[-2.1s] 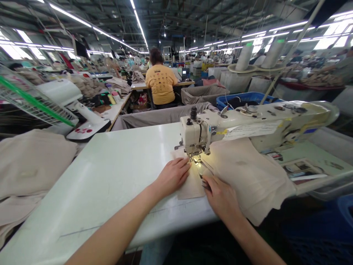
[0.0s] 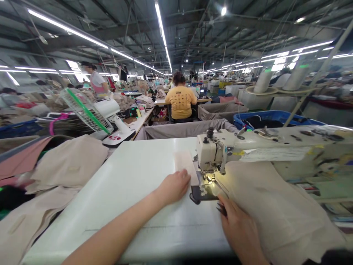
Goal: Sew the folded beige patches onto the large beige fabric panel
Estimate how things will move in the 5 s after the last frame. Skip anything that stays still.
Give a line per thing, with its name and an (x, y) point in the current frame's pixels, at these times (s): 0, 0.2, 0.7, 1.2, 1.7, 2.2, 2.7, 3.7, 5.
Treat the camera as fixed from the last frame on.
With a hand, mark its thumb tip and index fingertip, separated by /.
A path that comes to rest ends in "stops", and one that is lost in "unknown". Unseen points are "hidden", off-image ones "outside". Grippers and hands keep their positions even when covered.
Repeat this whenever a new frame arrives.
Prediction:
beige fabric patch: (186, 166) (188, 138) hidden hidden hidden hidden hidden hidden hidden
beige fabric patch: (270, 206) (270, 206) (264, 191) (267, 192) (265, 202) (198, 202) (193, 198) (190, 201) (191, 196)
small dark thread snips: (222, 208) (225, 210) (258, 215) (268, 220) (241, 252) (235, 229) (223, 207) (227, 212) (227, 205)
left hand: (184, 184)/(187, 181) (183, 169)/(188, 162) (191, 184)/(195, 176) (191, 183)/(194, 175) (227, 229)/(239, 234) (176, 207)/(181, 210) (175, 195)/(175, 202) (169, 203)/(175, 202) (171, 198)/(174, 200)
right hand: (227, 210)/(216, 197) (230, 210)/(219, 199) (253, 211)/(249, 210) (264, 216)/(252, 212) (235, 241)/(228, 237) (218, 226)/(214, 221) (215, 205)/(216, 205) (215, 207)/(217, 208) (217, 199)/(215, 201)

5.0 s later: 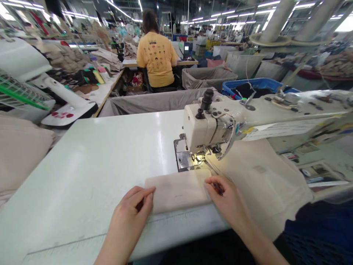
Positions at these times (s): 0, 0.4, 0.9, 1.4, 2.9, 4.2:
beige fabric patch: (178, 190) (179, 190) (178, 190) (179, 177) (173, 187) (173, 187)
small dark thread snips: (218, 188) (217, 186) (213, 189) (201, 195) (211, 213) (202, 200)
left hand: (152, 194)/(157, 193) (152, 193)/(157, 194) (153, 195)/(156, 190) (177, 167)/(170, 154) (169, 180)/(160, 166) (170, 181)/(161, 167)
right hand: (208, 184)/(205, 184) (208, 183)/(204, 181) (211, 187)/(204, 185) (198, 192)/(196, 184) (197, 205)/(191, 198) (191, 197)/(186, 189)

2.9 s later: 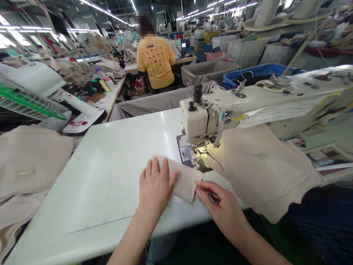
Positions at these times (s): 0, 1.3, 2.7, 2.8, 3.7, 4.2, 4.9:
beige fabric patch: (178, 177) (178, 178) (186, 160) (187, 160) (188, 157) (187, 157) (182, 142)
small dark thread snips: (213, 197) (205, 188) (203, 181) (203, 179) (204, 174) (203, 172) (201, 167)
left hand: (174, 172)/(165, 160) (175, 173)/(166, 161) (188, 147)/(188, 140) (189, 146)/(189, 139) (190, 145)/(190, 140) (189, 143)/(190, 139) (195, 167)/(200, 166)
right hand: (199, 191)/(195, 186) (195, 185)/(190, 179) (200, 178)/(197, 176) (202, 176)/(198, 173) (203, 172)/(200, 172) (202, 171)/(201, 172) (203, 166)/(200, 164)

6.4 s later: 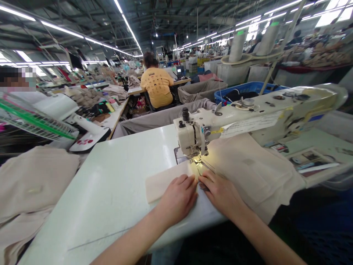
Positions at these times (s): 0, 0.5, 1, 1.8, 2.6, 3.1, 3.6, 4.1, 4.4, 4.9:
beige fabric patch: (168, 180) (168, 174) (174, 155) (175, 152) (166, 183) (166, 182) (167, 182) (167, 178) (167, 168) (163, 162)
small dark thread snips: (204, 187) (203, 187) (204, 187) (204, 186) (203, 186) (202, 185) (202, 184) (202, 186) (197, 175) (199, 185)
left hand: (196, 194)/(198, 184) (195, 191)/(193, 173) (187, 165)/(188, 161) (187, 164)/(186, 161) (187, 180)/(194, 172) (189, 179)/(193, 170) (190, 179)/(195, 172) (192, 189)/(199, 180) (189, 175)/(193, 172) (187, 168)/(192, 163)
right hand: (204, 186)/(198, 182) (204, 186)/(198, 180) (204, 184)/(199, 181) (204, 184)/(199, 181) (200, 184)/(196, 183) (203, 183)/(196, 182) (201, 183)/(195, 180) (203, 185)/(197, 182) (198, 175)/(194, 172) (198, 182)/(193, 176)

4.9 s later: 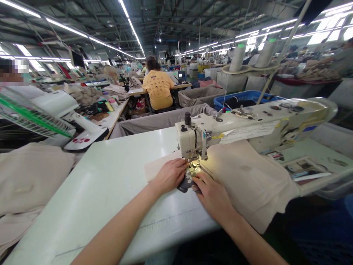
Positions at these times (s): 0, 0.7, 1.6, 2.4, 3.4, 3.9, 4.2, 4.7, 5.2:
beige fabric patch: (162, 165) (163, 165) (180, 186) (164, 183) (166, 181) (167, 172) (167, 163) (165, 162) (163, 175)
small dark thread snips: (197, 189) (198, 186) (207, 196) (201, 192) (200, 190) (200, 188) (195, 178) (199, 188) (200, 188)
left hand: (185, 171)/(191, 166) (185, 173)/(190, 167) (162, 177)/(157, 178) (193, 182)/(193, 173) (193, 181)/(194, 171) (192, 187)/(194, 184) (190, 174)/(191, 174) (188, 174)/(191, 168) (190, 181)/(191, 173)
right hand: (197, 187)/(192, 181) (198, 185)/(195, 182) (212, 197)/(197, 192) (207, 190)/(194, 188) (206, 188)/(193, 185) (205, 186)/(193, 181) (199, 176)/(190, 173) (204, 187)/(192, 179) (205, 187)/(193, 179)

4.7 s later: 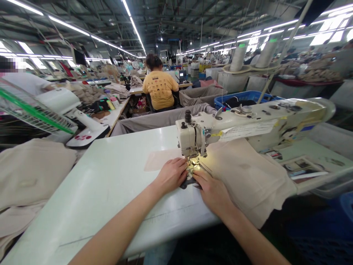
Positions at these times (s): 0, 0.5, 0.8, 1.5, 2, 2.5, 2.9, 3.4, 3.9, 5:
beige fabric patch: (165, 159) (163, 172) (193, 201) (190, 187) (190, 182) (190, 182) (191, 185) (183, 178) (167, 137) hidden
beige fabric patch: (248, 175) (248, 175) (248, 175) (248, 175) (248, 175) (248, 175) (248, 175) (248, 175) (248, 175) (242, 180)
small dark thread snips: (198, 185) (199, 185) (203, 192) (197, 179) (207, 190) (207, 192) (206, 192) (206, 192) (208, 197) (223, 228)
left hand: (188, 171)/(191, 166) (189, 177)/(191, 170) (193, 191)/(196, 186) (190, 177)/(191, 174) (188, 178)/(192, 172) (189, 179)/(193, 172) (189, 179)/(193, 173) (183, 182)/(187, 171) (175, 167)/(177, 158) (205, 209)/(217, 207)
right hand: (203, 184)/(191, 176) (204, 184)/(192, 176) (205, 191)/(195, 187) (199, 180)/(194, 179) (207, 190)/(202, 186) (208, 191)/(203, 187) (208, 191)/(202, 187) (209, 191)/(202, 187) (211, 197)/(203, 193) (213, 224)/(209, 215)

